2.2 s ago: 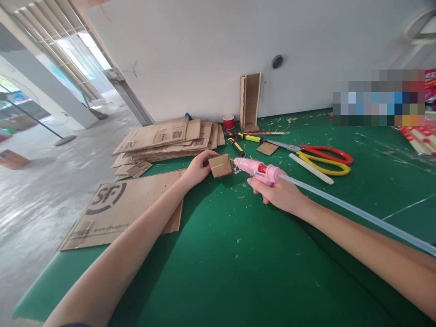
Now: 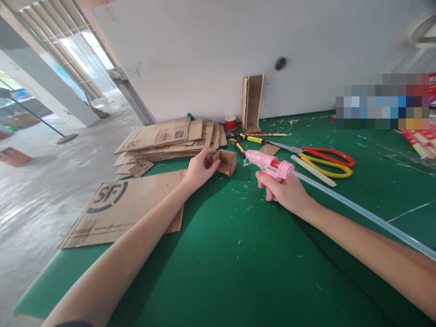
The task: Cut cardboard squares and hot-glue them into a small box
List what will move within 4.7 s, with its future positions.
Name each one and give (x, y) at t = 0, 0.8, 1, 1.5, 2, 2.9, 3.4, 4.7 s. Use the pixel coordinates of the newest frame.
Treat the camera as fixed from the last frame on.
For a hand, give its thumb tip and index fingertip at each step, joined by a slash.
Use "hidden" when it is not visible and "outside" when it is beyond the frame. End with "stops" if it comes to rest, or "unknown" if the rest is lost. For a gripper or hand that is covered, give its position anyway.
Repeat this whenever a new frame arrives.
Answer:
small cardboard box: (225, 163) (232, 172) (232, 172) (229, 172) (232, 176) stops
pink hot glue gun: (270, 165) (281, 161) (283, 159) (262, 175) (249, 171) (250, 171) (250, 171) (247, 172)
left hand: (218, 162)/(217, 154) (235, 184)/(239, 162) (235, 186)/(238, 160) (226, 183)/(225, 166) (226, 185)/(227, 157) (229, 180)/(227, 172) (228, 177)/(226, 175) (228, 178)/(226, 177)
right hand: (256, 173)/(262, 186) (262, 166)/(265, 180) (265, 164)/(266, 179) (257, 186)/(262, 191) (245, 181)/(258, 191) (246, 180)/(254, 187) (247, 181)/(253, 188) (245, 183)/(256, 190)

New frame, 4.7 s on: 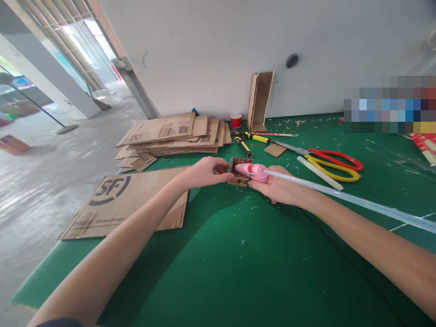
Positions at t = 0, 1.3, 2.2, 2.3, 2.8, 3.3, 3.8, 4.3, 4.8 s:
pink hot glue gun: (253, 172) (255, 169) (263, 168) (264, 168) (269, 168) (271, 168) (278, 152) (253, 145) (249, 146)
left hand: (234, 177)/(231, 175) (234, 176)/(232, 160) (234, 176)/(232, 160) (235, 175)/(232, 159) (234, 176)/(236, 155) (234, 176)/(238, 157) (232, 174)/(230, 149) (245, 192)/(232, 144) (240, 184)/(232, 144)
right hand: (251, 182)/(262, 190) (255, 182)/(264, 191) (264, 183)/(266, 190) (265, 183)/(266, 189) (272, 184)/(263, 183) (273, 184)/(265, 182) (274, 166)/(269, 165) (256, 154)/(257, 151) (254, 148)/(258, 140)

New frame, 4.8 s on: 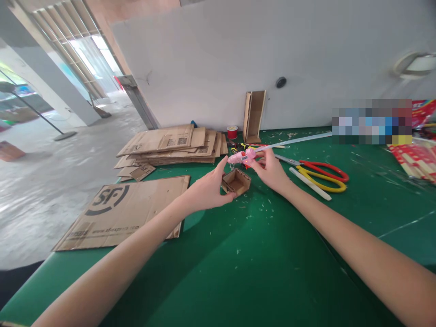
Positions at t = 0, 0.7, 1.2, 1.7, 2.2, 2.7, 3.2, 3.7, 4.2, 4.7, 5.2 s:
left hand: (235, 195)/(228, 157) (230, 194)/(228, 158) (228, 190)/(222, 160) (227, 190)/(227, 174) (227, 190)/(226, 172) (227, 189)/(226, 165) (231, 190)/(230, 168) (233, 191)/(231, 168) (233, 191)/(230, 169) (232, 192)/(229, 175) (226, 191)/(233, 170)
right hand: (249, 161)/(252, 153) (251, 163)/(253, 158) (250, 187)/(242, 169) (246, 190)/(249, 174) (261, 178)/(264, 184) (258, 175)/(252, 174) (248, 182)/(240, 179) (247, 183)/(242, 178) (248, 183)/(241, 178) (252, 179)/(247, 179) (252, 178)/(253, 171)

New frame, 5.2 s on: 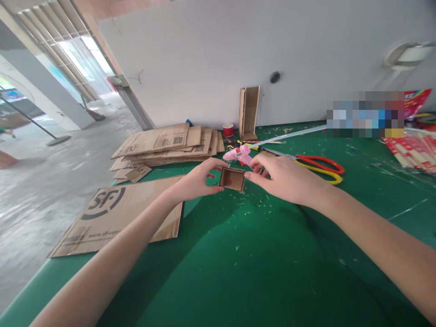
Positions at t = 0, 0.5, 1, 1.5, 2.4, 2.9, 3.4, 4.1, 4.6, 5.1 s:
small cardboard box: (232, 180) (239, 169) (241, 175) (236, 179) (232, 173) (230, 171) (234, 172) (236, 173) (236, 175) (236, 177)
left hand: (223, 188)/(229, 166) (221, 182)/(236, 178) (227, 190)/(245, 183) (229, 188)/(232, 170) (225, 189)/(233, 158) (222, 188)/(228, 148) (225, 187)/(233, 160) (229, 189)/(235, 159) (230, 192)/(234, 163) (230, 193)/(233, 165)
right hand: (248, 174)/(249, 167) (246, 184)/(237, 158) (249, 183)/(241, 163) (250, 179)/(234, 170) (246, 183)/(240, 153) (243, 187)/(240, 162) (241, 188)/(238, 163) (244, 185)/(238, 163) (245, 187)/(237, 164) (245, 187)/(236, 167)

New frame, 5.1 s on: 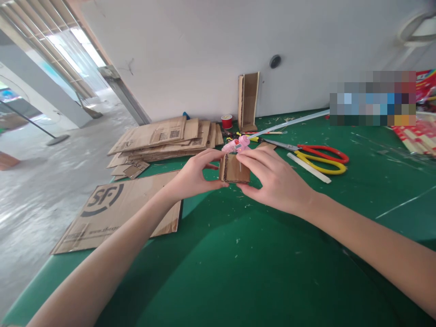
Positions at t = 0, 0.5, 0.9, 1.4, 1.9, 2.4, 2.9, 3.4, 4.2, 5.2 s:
small cardboard box: (234, 169) (234, 169) (234, 170) (235, 172) (236, 173) (236, 177) (231, 171) (226, 173) (222, 161) (231, 167)
small cardboard square: hidden (266, 147) (266, 147) (266, 147) (266, 147) (266, 147) (266, 147) (266, 147) (274, 158) (243, 165)
left hand: (228, 186)/(230, 156) (227, 187)/(229, 157) (228, 187)/(229, 160) (229, 190)/(230, 163) (229, 188)/(230, 162) (231, 192)/(225, 152) (234, 185)/(212, 149) (221, 181)/(212, 149) (218, 166)/(208, 146) (225, 171)/(216, 148)
right hand: (244, 180)/(234, 159) (244, 181)/(231, 160) (244, 181)/(231, 163) (242, 183)/(233, 165) (242, 184)/(233, 164) (246, 189)/(237, 151) (268, 188)/(264, 174) (273, 160)/(266, 153) (271, 165)/(275, 164) (242, 156)/(233, 152)

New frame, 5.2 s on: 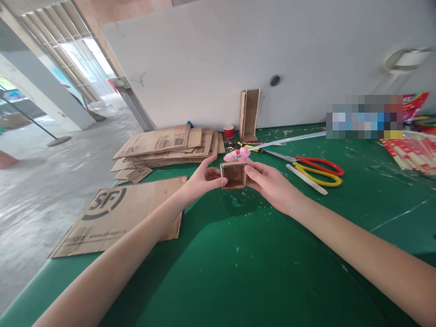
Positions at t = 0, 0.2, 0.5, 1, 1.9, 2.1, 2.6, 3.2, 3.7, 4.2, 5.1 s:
small cardboard box: (233, 175) (232, 175) (232, 176) (233, 176) (235, 176) (234, 176) (235, 174) (234, 173) (235, 175) (237, 189) (244, 196)
small cardboard square: (246, 175) (244, 174) (245, 174) (246, 170) (251, 166) (251, 165) (254, 165) (253, 167) (250, 169) (237, 175) (239, 186)
left hand: (228, 180)/(219, 157) (226, 178)/(218, 157) (228, 179)/(219, 158) (232, 185)/(222, 160) (235, 185)/(222, 161) (235, 184)/(223, 162) (233, 181)/(220, 160) (237, 183)/(221, 159) (241, 191)/(225, 159) (229, 176)/(235, 170) (242, 198)/(243, 181)
right hand: (244, 166)/(236, 162) (241, 172)/(238, 161) (242, 171)/(237, 162) (241, 173)/(236, 162) (254, 165)/(264, 181) (255, 164)/(265, 180) (258, 164)/(269, 182) (253, 170)/(258, 182) (251, 174)/(241, 165) (247, 183)/(235, 171) (252, 188)/(241, 183)

